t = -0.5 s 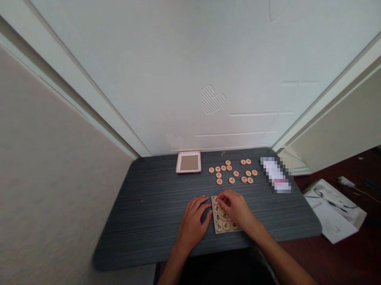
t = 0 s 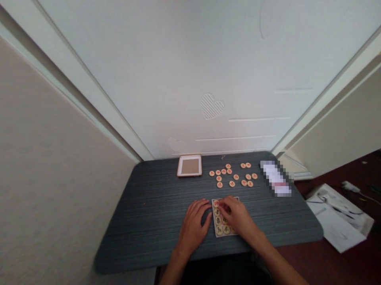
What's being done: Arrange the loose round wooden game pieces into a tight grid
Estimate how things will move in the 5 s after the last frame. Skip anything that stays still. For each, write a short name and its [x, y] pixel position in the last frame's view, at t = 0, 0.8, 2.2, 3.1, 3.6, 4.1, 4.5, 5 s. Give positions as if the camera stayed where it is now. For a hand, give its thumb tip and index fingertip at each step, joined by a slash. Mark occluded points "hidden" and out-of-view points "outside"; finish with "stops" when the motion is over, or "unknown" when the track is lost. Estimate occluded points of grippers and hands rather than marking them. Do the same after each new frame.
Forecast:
round wooden piece with red character: [250, 184] [250, 184] [224, 211] [217, 211] stops
round wooden piece with red character: [243, 165] [243, 165] [243, 165] [243, 165] [243, 165] [243, 165] [243, 165] [233, 178]
left hand: [210, 215]/[213, 207] [210, 201]/[214, 196] [213, 211]/[216, 204] [208, 211]/[219, 204] [207, 206]/[214, 201] [240, 170]/[241, 167] [244, 166]/[245, 165] [237, 181]/[238, 176]
right hand: [221, 207]/[218, 208] [253, 203]/[249, 198] [225, 213]/[224, 212] [222, 216]/[217, 215] [236, 211]/[231, 209] [262, 202]/[259, 199] stops

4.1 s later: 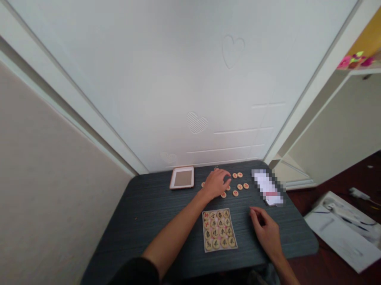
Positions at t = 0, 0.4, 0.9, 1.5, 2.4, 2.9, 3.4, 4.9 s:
round wooden piece with red character: [235, 176] [235, 175] [222, 189] [215, 223] [213, 215] stops
left hand: [230, 181]/[231, 178] [236, 176]/[237, 175] [226, 192]/[227, 187] [212, 224]/[219, 220] [204, 224]/[208, 218] [204, 224]/[208, 218] [205, 224]/[208, 217] [222, 183]/[221, 184]
right hand: [253, 214]/[251, 210] [256, 213]/[255, 210] [254, 212]/[253, 208] [216, 227]/[215, 221] [217, 216]/[213, 215] [215, 216]/[212, 217] [214, 221]/[211, 220] [243, 210]/[240, 207]

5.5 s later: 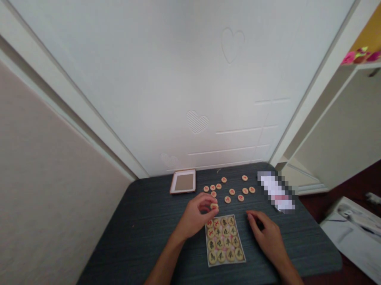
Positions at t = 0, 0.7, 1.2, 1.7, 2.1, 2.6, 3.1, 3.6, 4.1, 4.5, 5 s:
round wooden piece with red character: [214, 207] [216, 229] [215, 243] [211, 243] stops
round wooden piece with red character: [206, 188] [206, 188] [206, 188] [206, 188] [206, 188] [206, 188] [206, 188] [206, 188] [222, 228] [222, 239] [217, 256]
left hand: [218, 209]/[218, 205] [216, 233]/[219, 224] [205, 241]/[207, 240] [209, 245]/[209, 245] [206, 238]/[208, 237] [211, 243]/[212, 246] [206, 192]/[207, 187] [206, 192]/[209, 188] [224, 233]/[227, 227] [221, 241]/[227, 235] [208, 254]/[209, 255]
right hand: [251, 218]/[247, 213] [224, 235]/[221, 225] [218, 244]/[218, 245] [214, 244]/[213, 246] [244, 228]/[242, 227] [260, 225]/[257, 224] [260, 226]/[258, 225] [260, 226]/[258, 224] [237, 235]/[234, 229] [223, 244]/[222, 237] [219, 254]/[218, 257]

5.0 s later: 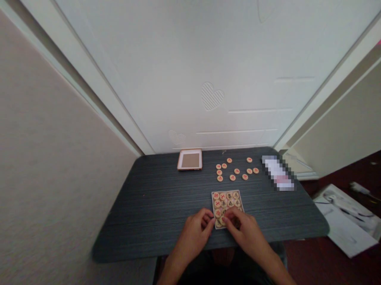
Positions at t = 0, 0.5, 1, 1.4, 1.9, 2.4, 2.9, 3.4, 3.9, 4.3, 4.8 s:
round wooden piece with red character: [249, 171] [249, 171] [249, 171] [249, 171] [251, 169] [236, 188] [233, 199] [237, 195] stops
left hand: [215, 220]/[215, 220] [215, 220]/[217, 223] [214, 217]/[216, 214] [247, 172]/[245, 168] [263, 164]/[260, 158] [245, 193]/[245, 190] [235, 200]/[236, 197] [218, 194]/[220, 192] [219, 171]/[217, 171] [219, 172]/[215, 173] [214, 173]/[213, 170]
right hand: [225, 220]/[224, 222] [222, 221]/[222, 226] [254, 207]/[252, 208] [265, 203]/[263, 204] [266, 203]/[263, 205] [255, 198]/[252, 195] [235, 205]/[233, 200] [240, 195]/[238, 194] [241, 194]/[239, 194] [248, 192]/[244, 194] [246, 193]/[243, 194]

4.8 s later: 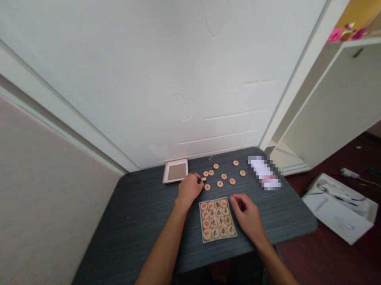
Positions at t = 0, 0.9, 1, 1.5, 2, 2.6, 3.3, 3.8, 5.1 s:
round wooden piece with red character: [204, 179] [217, 176] [217, 177] [218, 180] [219, 201] stops
left hand: [201, 181]/[200, 179] [216, 179]/[220, 177] [217, 179]/[220, 178] [219, 184]/[224, 179] [219, 208]/[219, 204] [219, 208]/[221, 206] [218, 209]/[220, 205] [217, 208]/[219, 203] [209, 194]/[211, 190]
right hand: [233, 199]/[231, 200] [232, 199]/[230, 201] [232, 199]/[230, 201] [232, 199]/[230, 201] [231, 203]/[228, 201] [226, 204]/[223, 200] [229, 203]/[224, 200] [228, 203]/[224, 199] [233, 199]/[229, 199]

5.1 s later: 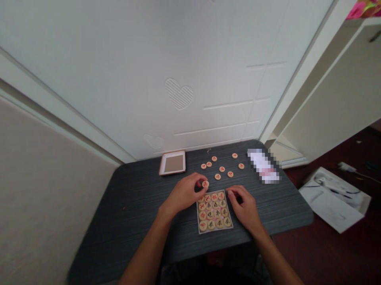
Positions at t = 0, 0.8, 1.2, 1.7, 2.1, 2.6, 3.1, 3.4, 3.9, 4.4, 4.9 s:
round wooden piece with red character: [205, 184] [219, 199] [220, 204] stops
round wooden piece with red character: [222, 169] [222, 169] [222, 169] [222, 169] [222, 169] [222, 169] [222, 169] [220, 168] [211, 178] [215, 204] [215, 206]
left hand: [206, 187]/[208, 183] [220, 207]/[223, 207] [220, 208]/[220, 207] [219, 211]/[219, 207] [221, 208]/[223, 206] [207, 175]/[208, 174] [224, 172]/[224, 167] [220, 171]/[223, 167] [217, 183]/[214, 177] [215, 207]/[220, 202] [217, 210]/[217, 208]
right hand: [230, 193]/[227, 192] [230, 193]/[227, 192] [230, 193]/[227, 192] [230, 192]/[227, 192] [230, 192]/[226, 192] [231, 193]/[227, 192] [226, 201]/[221, 191] [226, 202]/[221, 192] [226, 197]/[223, 191] stops

